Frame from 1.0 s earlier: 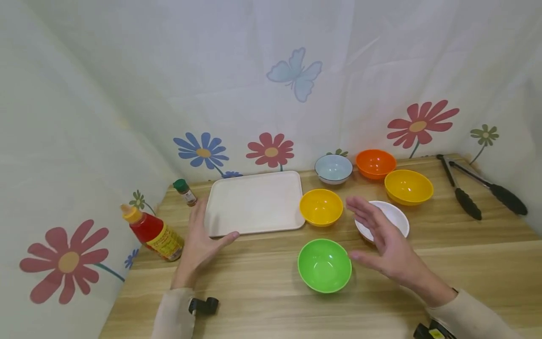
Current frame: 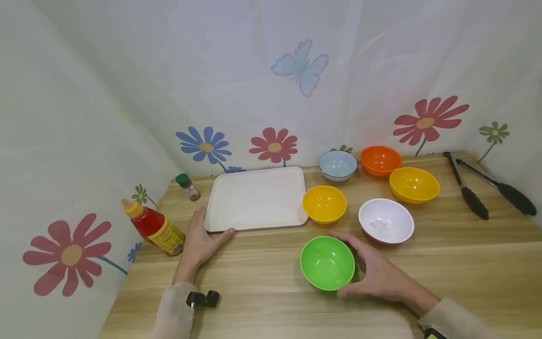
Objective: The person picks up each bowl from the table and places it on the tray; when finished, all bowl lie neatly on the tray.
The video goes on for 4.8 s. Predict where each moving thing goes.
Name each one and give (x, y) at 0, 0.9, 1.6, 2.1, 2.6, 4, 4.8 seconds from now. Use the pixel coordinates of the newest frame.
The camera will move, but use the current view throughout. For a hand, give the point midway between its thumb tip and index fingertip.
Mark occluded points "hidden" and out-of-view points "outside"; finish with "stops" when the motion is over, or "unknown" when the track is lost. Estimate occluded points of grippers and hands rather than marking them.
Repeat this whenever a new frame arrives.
green bowl: (327, 263) (328, 258) (326, 206) (312, 172) (293, 161) (250, 157) (235, 162)
right hand: (327, 257) (327, 255) (325, 205) (310, 172) (291, 161) (249, 158) (235, 163)

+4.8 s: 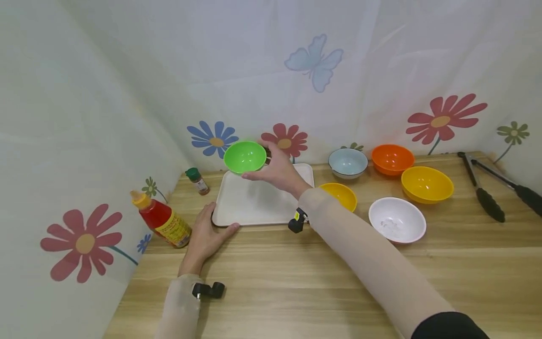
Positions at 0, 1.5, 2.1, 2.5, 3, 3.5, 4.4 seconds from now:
green bowl: (245, 157) (237, 176) (233, 173) stops
right hand: (245, 158) (237, 176) (237, 174) (238, 172) (241, 166) (236, 149) (260, 132)

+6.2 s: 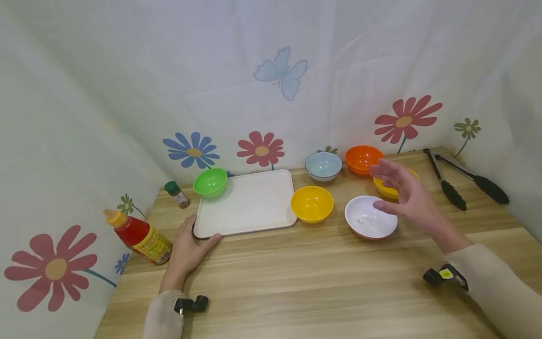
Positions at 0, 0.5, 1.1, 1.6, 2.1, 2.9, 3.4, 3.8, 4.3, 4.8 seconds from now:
white and orange bowl: (371, 218) (371, 218) (371, 218) (371, 218) (371, 218) (370, 212) (358, 198) (342, 179) (318, 168) (293, 163)
right hand: (366, 181) (369, 201) (366, 212) (366, 215) (367, 215) (366, 211) (354, 196) (338, 180) (316, 169) (290, 162)

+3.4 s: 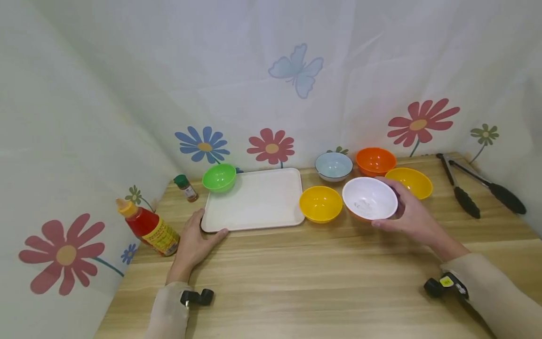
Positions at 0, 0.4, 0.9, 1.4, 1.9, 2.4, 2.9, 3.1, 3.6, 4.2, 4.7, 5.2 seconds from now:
white and orange bowl: (369, 200) (354, 180) (330, 168) (304, 161) (288, 162) (271, 159) (262, 160) (260, 160) (254, 163) (252, 171) stops
right hand: (365, 197) (349, 180) (328, 169) (301, 161) (286, 162) (270, 160) (261, 162) (258, 161) (253, 162) (251, 171) (252, 174) (253, 175)

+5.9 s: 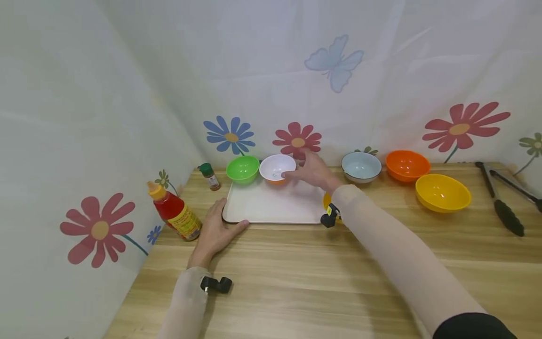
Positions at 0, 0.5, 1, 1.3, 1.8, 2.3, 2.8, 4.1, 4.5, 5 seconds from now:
small yellow bowl: (332, 202) (332, 202) (332, 202) (332, 202) (332, 202) (332, 202) (332, 202) (355, 204) (356, 204) (359, 202)
right hand: (283, 163) (284, 146) (292, 139) (305, 138) (333, 146) (353, 165) (355, 187) (344, 201) stops

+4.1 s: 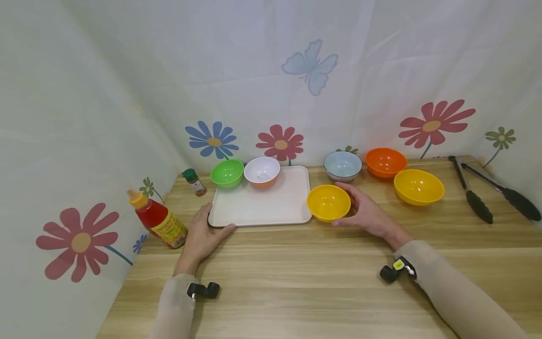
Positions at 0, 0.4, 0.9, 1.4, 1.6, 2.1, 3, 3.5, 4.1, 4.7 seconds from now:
small yellow bowl: (329, 202) (329, 202) (331, 200) (328, 191) (324, 188) (313, 180) (301, 168) (296, 164) (296, 170) (296, 170)
right hand: (327, 200) (326, 200) (328, 197) (325, 188) (321, 185) (311, 177) (298, 166) (294, 164) (293, 170) (294, 170)

